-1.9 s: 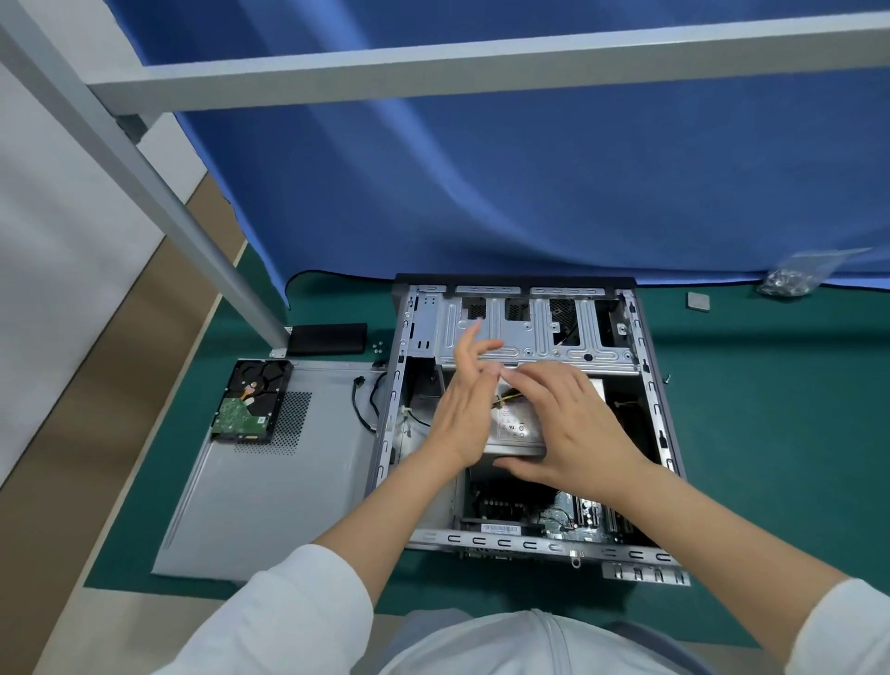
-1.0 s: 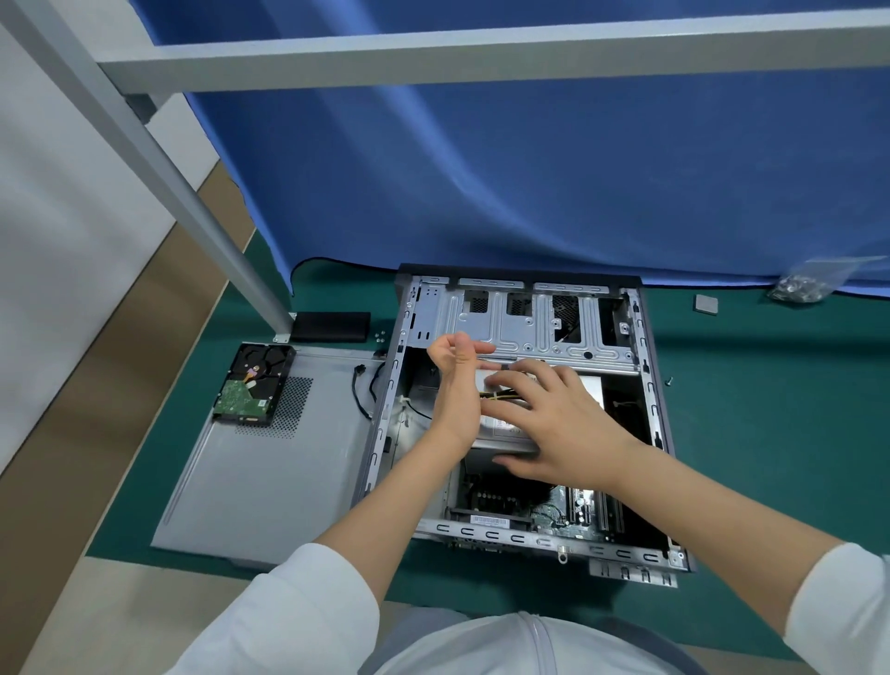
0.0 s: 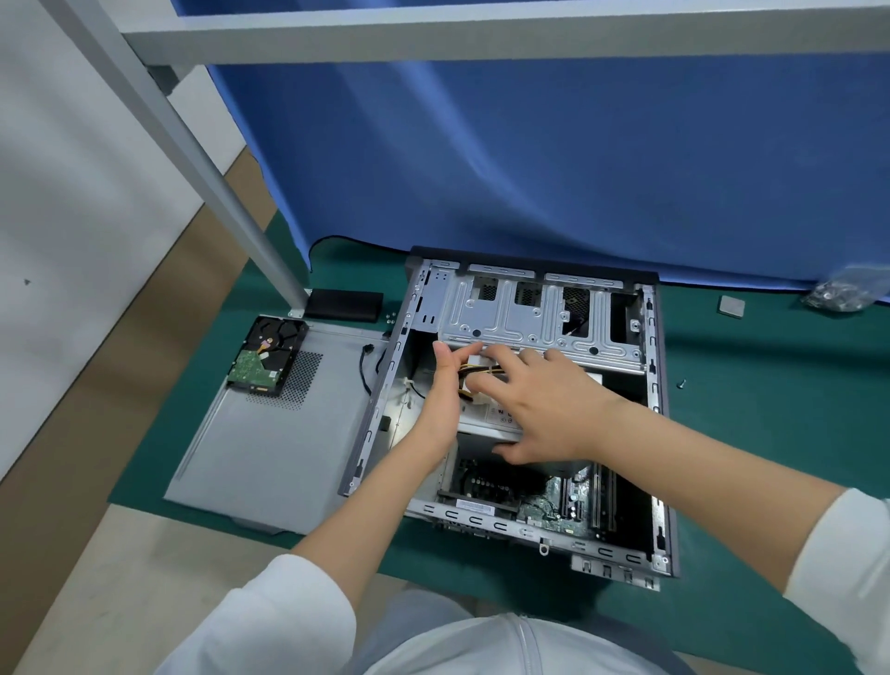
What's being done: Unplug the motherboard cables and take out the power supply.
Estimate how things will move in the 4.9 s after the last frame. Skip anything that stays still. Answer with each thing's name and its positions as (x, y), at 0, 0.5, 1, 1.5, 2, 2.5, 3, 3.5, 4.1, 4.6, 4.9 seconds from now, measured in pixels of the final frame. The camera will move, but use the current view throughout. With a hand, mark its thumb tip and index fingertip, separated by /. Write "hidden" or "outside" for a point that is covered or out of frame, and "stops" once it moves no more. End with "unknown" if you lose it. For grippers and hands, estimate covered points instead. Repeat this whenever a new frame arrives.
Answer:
grey power supply with yellow and black wires: (520, 412) (520, 415) (472, 399) (339, 373) (255, 383) (281, 385) (272, 384) (266, 390) (277, 355) (301, 337) (309, 347)
bunch of black cables: (371, 366) (371, 366) (371, 366) (366, 371) (361, 375) (378, 351) (368, 364) (368, 373) (369, 293) (366, 289) (367, 315)
left hand: (438, 342)/(489, 341) (450, 341)/(492, 341) (442, 382)/(434, 288) (274, 315)/(302, 311) (182, 360)/(220, 366) (209, 369)/(231, 380) (202, 368)/(219, 378) (208, 360)/(211, 359) (290, 335)/(273, 304) (336, 369)/(336, 321) (345, 397)/(349, 341)
right hand: (492, 451)/(470, 379) (504, 456)/(471, 393) (422, 384)/(383, 314) (318, 256)/(322, 281) (354, 351)/(344, 358) (366, 381)/(368, 385) (365, 388)/(366, 386) (376, 396)/(378, 382) (373, 319)/(370, 304) (366, 321)/(363, 276) (372, 338)/(371, 310)

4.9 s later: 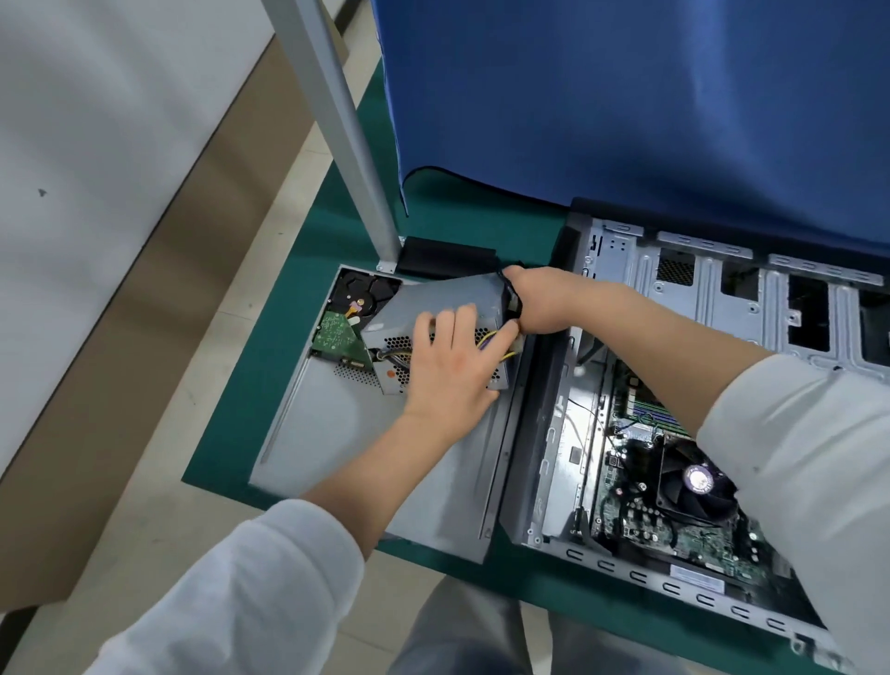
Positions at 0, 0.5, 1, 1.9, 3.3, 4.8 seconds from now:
grey power supply with yellow and black wires: (438, 328) (450, 339) (444, 349) (446, 322) (438, 332) (433, 325)
bunch of black cables: (510, 290) (509, 294) (494, 301) (494, 286) (485, 279) (510, 326)
left hand: (482, 395)/(495, 326) (470, 398)/(516, 364) (447, 426)/(503, 391) (437, 397)/(479, 382) (500, 409)/(445, 330) (454, 372)/(471, 326)
right hand: (516, 322)/(507, 280) (528, 306)/(509, 286) (526, 305)/(502, 288) (527, 306)/(497, 276) (524, 307)/(498, 277) (504, 378)/(504, 346)

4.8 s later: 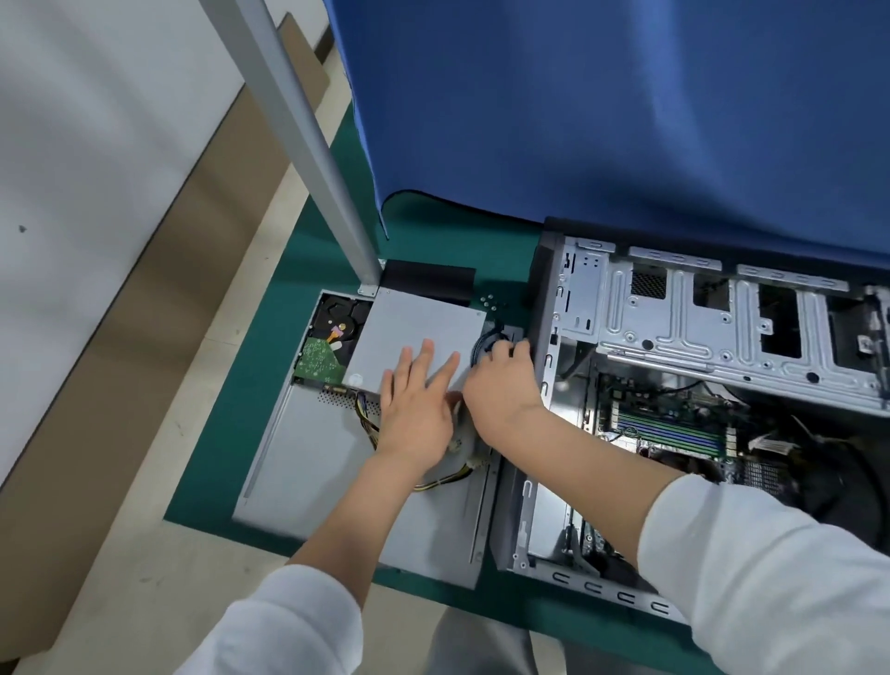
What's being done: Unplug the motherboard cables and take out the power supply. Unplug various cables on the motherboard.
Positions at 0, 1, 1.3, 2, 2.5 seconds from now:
bunch of black cables: (489, 345) (483, 384) stops
slim silver screwdriver: (681, 365) (643, 359) (683, 378) (699, 441) (723, 437)
left hand: (437, 393)/(452, 347) (555, 375)/(545, 322) (554, 388)/(551, 328) (604, 427)/(609, 394) (680, 440)/(648, 404)
right hand: (486, 398)/(485, 365) (661, 360)/(662, 351) (688, 388)/(688, 382) (695, 447)/(683, 449) (706, 435)/(692, 432)

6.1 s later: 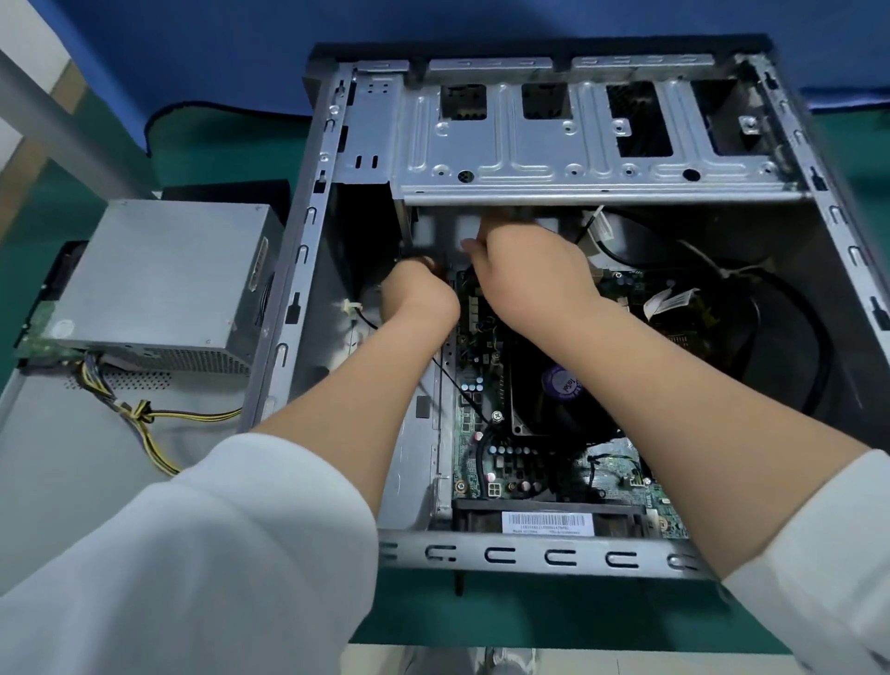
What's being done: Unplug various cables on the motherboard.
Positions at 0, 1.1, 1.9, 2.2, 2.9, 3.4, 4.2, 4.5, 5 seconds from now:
slim silver screwdriver: hidden hidden hidden hidden hidden hidden (504, 246) (537, 254) (460, 81)
left hand: (431, 283)/(436, 266) (436, 285)/(457, 261) (439, 277)/(455, 261) (435, 284)/(458, 257) (450, 260)/(457, 282) (454, 275)/(456, 271) (446, 283)/(445, 258) (448, 286)/(449, 292) (381, 161)/(366, 144)
right hand: (468, 236)/(490, 261) (478, 230)/(479, 237) (485, 244)/(476, 224) (488, 237)/(486, 237) (481, 246)/(470, 238) (474, 247)/(471, 240) (483, 257)/(469, 270) (512, 258)/(483, 248) (457, 80)/(420, 73)

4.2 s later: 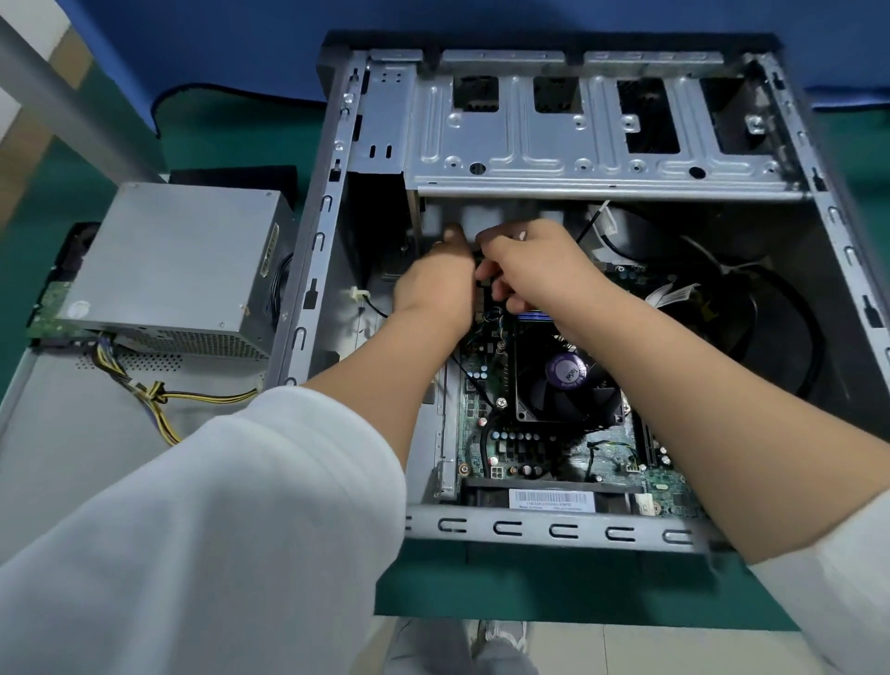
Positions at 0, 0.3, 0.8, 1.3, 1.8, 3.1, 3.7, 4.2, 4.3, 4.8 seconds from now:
slim silver screwdriver: (512, 238) (545, 248) (484, 86) (455, 64) (452, 59) (494, 181) (495, 190) stops
left hand: (453, 273)/(452, 248) (456, 276)/(457, 282) (401, 154)/(387, 138) (280, 173)/(285, 175) (314, 208)/(302, 200) (325, 184)/(305, 173) (587, 385)/(524, 285) (573, 434)/(522, 299) (572, 434)/(524, 298) (539, 374)/(503, 312)
right hand: (491, 249)/(477, 261) (521, 250)/(493, 240) (475, 77)/(440, 70) (459, 70)/(444, 41) (455, 70)/(438, 37) (549, 181)/(524, 165) (635, 392)/(647, 385) (725, 350)/(695, 365) (703, 404)/(703, 385) (745, 422)/(735, 444)

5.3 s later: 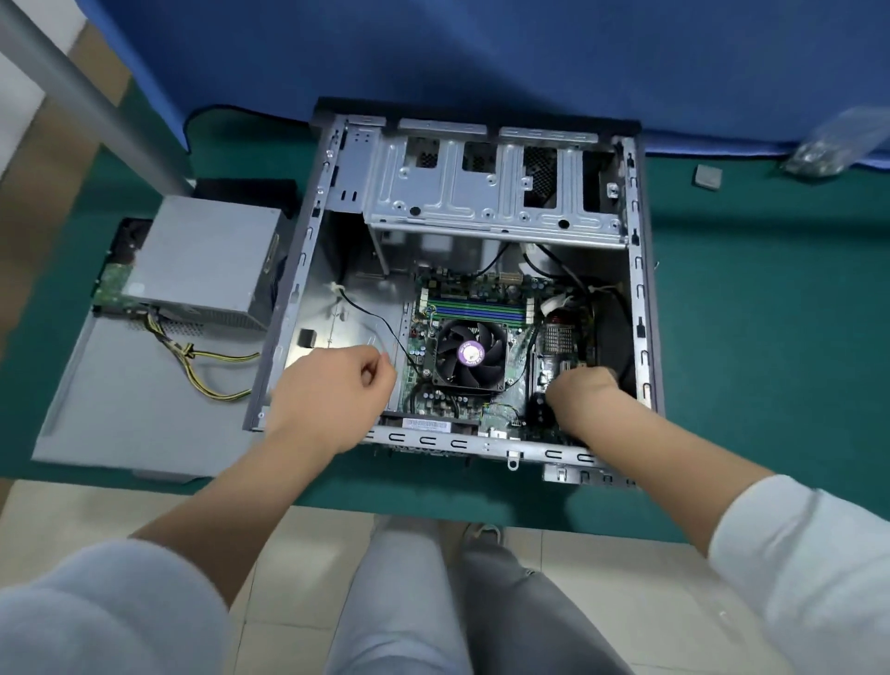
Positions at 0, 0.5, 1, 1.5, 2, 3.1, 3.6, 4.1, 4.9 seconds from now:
left hand: (379, 352)/(360, 388) (382, 358)/(359, 393) (382, 357)/(359, 392) (379, 356)/(357, 391) (378, 356)/(361, 391) (587, 427)/(572, 424) unknown
right hand: (575, 409)/(563, 383) (577, 407)/(573, 386) (582, 401)/(574, 399) (571, 403)/(563, 403) (577, 406)/(569, 409) (617, 323)/(587, 307) (608, 330)/(589, 323) (610, 327)/(591, 322) (614, 325)/(596, 326)

